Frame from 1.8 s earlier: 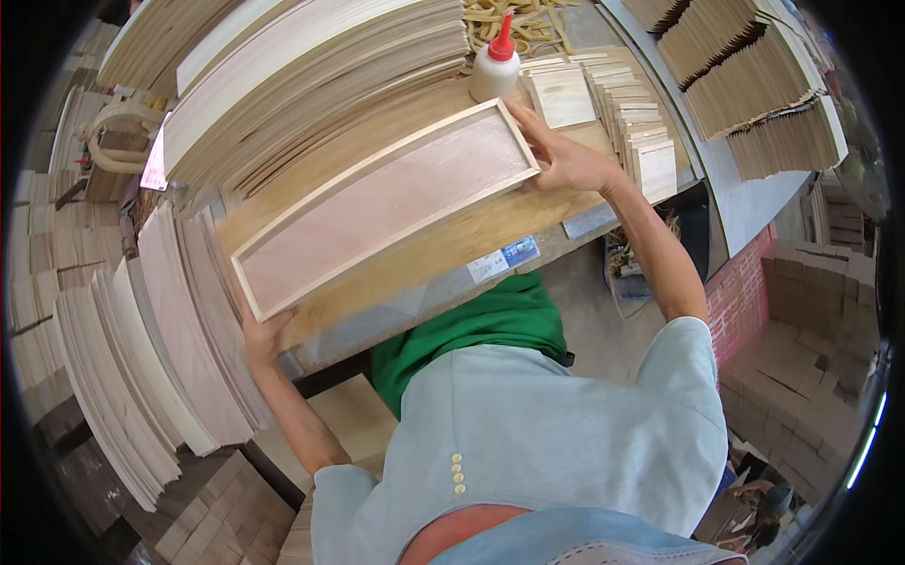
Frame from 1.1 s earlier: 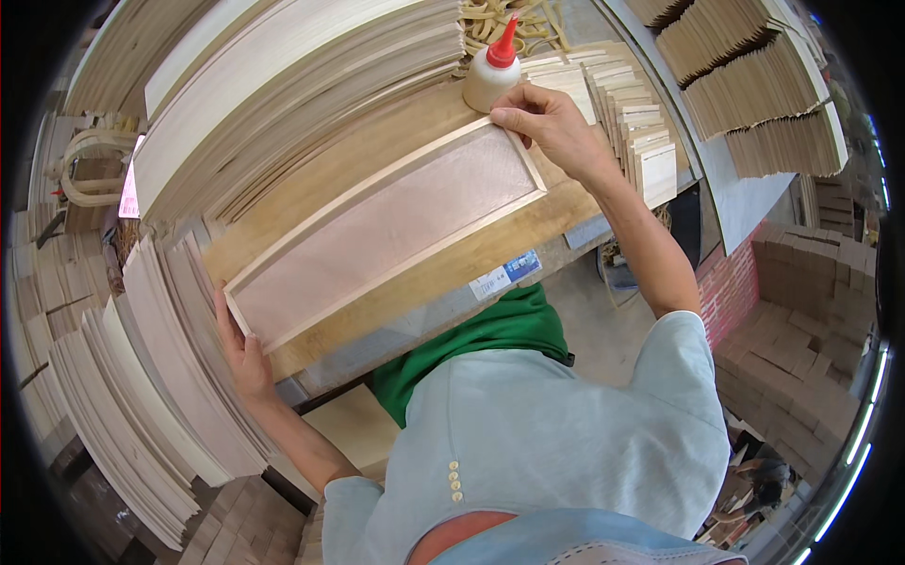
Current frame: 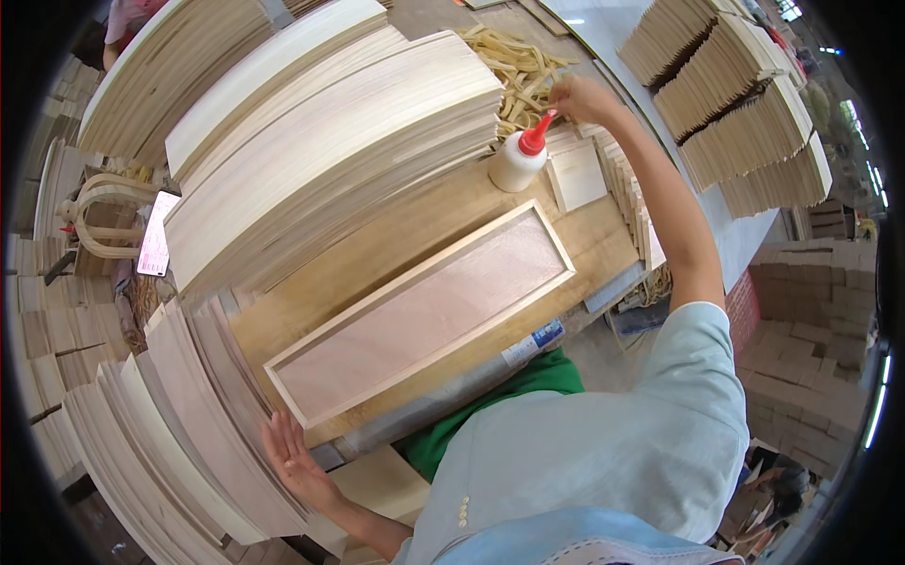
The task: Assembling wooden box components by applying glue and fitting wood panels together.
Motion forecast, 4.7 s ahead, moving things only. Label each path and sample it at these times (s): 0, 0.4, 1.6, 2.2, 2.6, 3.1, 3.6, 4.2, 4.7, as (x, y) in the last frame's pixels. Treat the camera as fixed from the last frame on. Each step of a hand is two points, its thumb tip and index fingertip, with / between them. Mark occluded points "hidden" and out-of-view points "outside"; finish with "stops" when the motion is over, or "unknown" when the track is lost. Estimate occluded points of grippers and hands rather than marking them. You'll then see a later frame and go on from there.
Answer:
tan rubber band: (553, 102) (568, 62) (542, 325) (518, 415) (509, 413) (499, 437) (411, 313) (387, 257) (388, 258)
left hand: (285, 465)/(264, 422) (276, 464)/(263, 428) (525, 342)/(516, 336) (283, 373)/(261, 352) (270, 332)/(267, 320) (476, 437)/(461, 390) (285, 397)/(259, 363) (255, 353)/(262, 335) (252, 353)/(265, 341)
right hand: (562, 104)/(557, 100) (564, 56)/(559, 53) (548, 311)/(536, 300) (542, 350)/(520, 346) (550, 343)/(531, 345) (516, 409)/(488, 403) (566, 222)/(555, 178) (535, 172)/(534, 181) (536, 184)/(518, 185)

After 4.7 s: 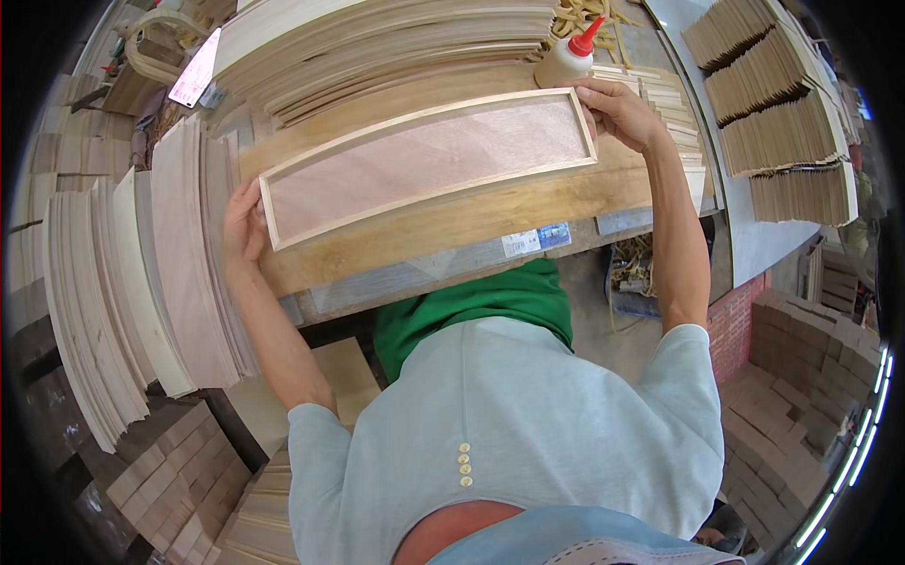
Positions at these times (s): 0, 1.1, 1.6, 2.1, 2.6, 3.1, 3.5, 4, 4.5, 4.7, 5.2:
long wooden box: (427, 158) (444, 215) (438, 169) (427, 171) stops
tan rubber band: (417, 112) (460, 260) hidden hidden hidden hidden hidden hidden hidden hidden hidden
tan rubber band: hidden hidden hidden hidden (629, 28) (660, 161) (555, 221) (432, 257) (413, 169) (412, 152) (408, 126)
left hand: (251, 182)/(268, 175) (262, 260)/(257, 217) (315, 265)/(264, 187) (276, 247)/(259, 209) (261, 317)/(249, 290) (535, 250)/(545, 202) (527, 243)/(517, 222) (322, 298)/(304, 270) (269, 226)/(260, 194) (273, 211)/(277, 184) (263, 188)/(276, 186)
right hand: (575, 91)/(558, 91) (615, 168)/(590, 122) (590, 187)/(581, 93) (629, 52)/(629, 50) (637, 35)/(639, 36) (661, 144)/(657, 142) (552, 253)/(548, 231) (561, 215)/(556, 203) (610, 124)/(598, 98) (606, 113)/(591, 96) (594, 95)/(579, 96)

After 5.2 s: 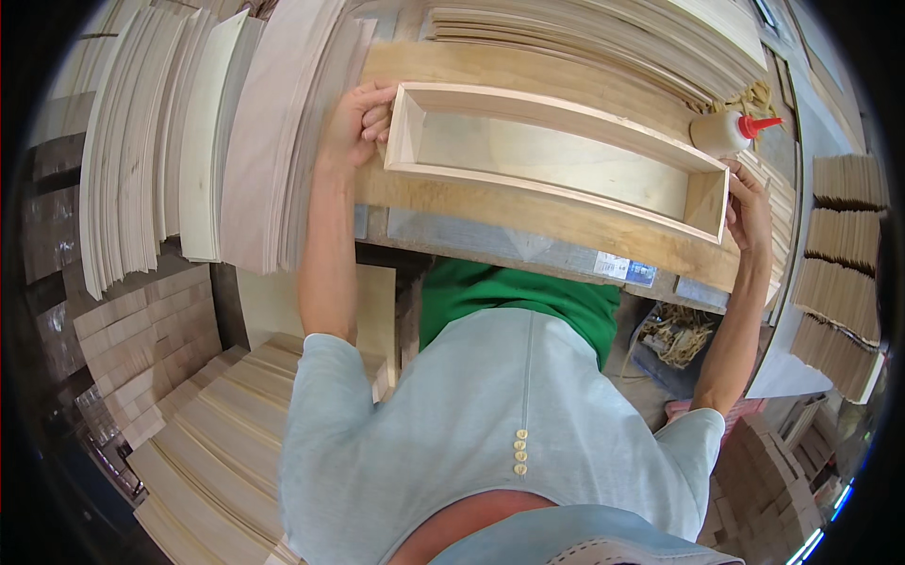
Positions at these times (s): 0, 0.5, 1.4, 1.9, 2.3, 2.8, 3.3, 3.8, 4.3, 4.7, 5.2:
long wooden box: (559, 151) (559, 151) (559, 151) (559, 151) (559, 151) (559, 151) (559, 151) (559, 151) (555, 179) stops
left hand: (390, 86)/(403, 90) (417, 176)/(421, 73) (650, 163)/(665, 137) (681, 167)/(675, 145) (707, 250)/(700, 232) (518, 147)/(503, 100) (435, 186)/(462, 84) (405, 124)/(386, 66) (380, 101)/(387, 98) (376, 132)/(381, 115) (383, 176)/(385, 158)
right hand: (728, 169)/(715, 162) (683, 239)/(715, 153) (720, 179)/(709, 164) (714, 174)/(708, 170) (713, 173)/(707, 167) (725, 168)/(710, 167) (677, 243)/(693, 151) (704, 215)/(731, 156) (728, 181)/(710, 171) (721, 183)/(704, 183) (718, 199)/(706, 198)

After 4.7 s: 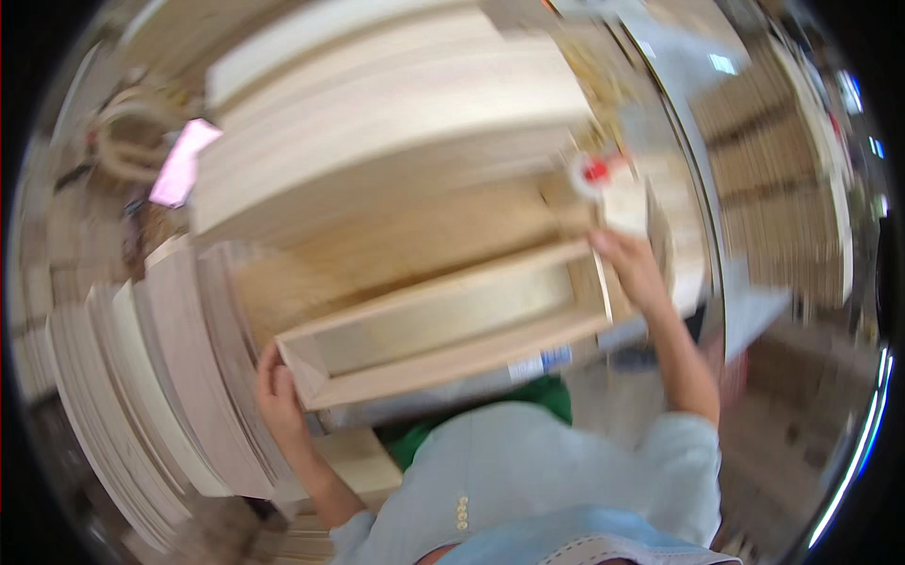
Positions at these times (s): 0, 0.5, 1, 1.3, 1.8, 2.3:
long wooden box: (445, 322) (448, 322) (443, 312) (445, 312) (448, 303) (407, 312)
left hand: (283, 364)/(279, 343) (308, 392)/(302, 371) (316, 391)/(302, 363) (319, 395)/(305, 364) (321, 392)/(308, 362) (350, 382)/(307, 352)
right hand: (592, 238)/(578, 238) (597, 252)/(585, 254) (597, 242)/(581, 236) (596, 241)/(584, 238) (595, 235)/(582, 230) (400, 312)/(385, 239)

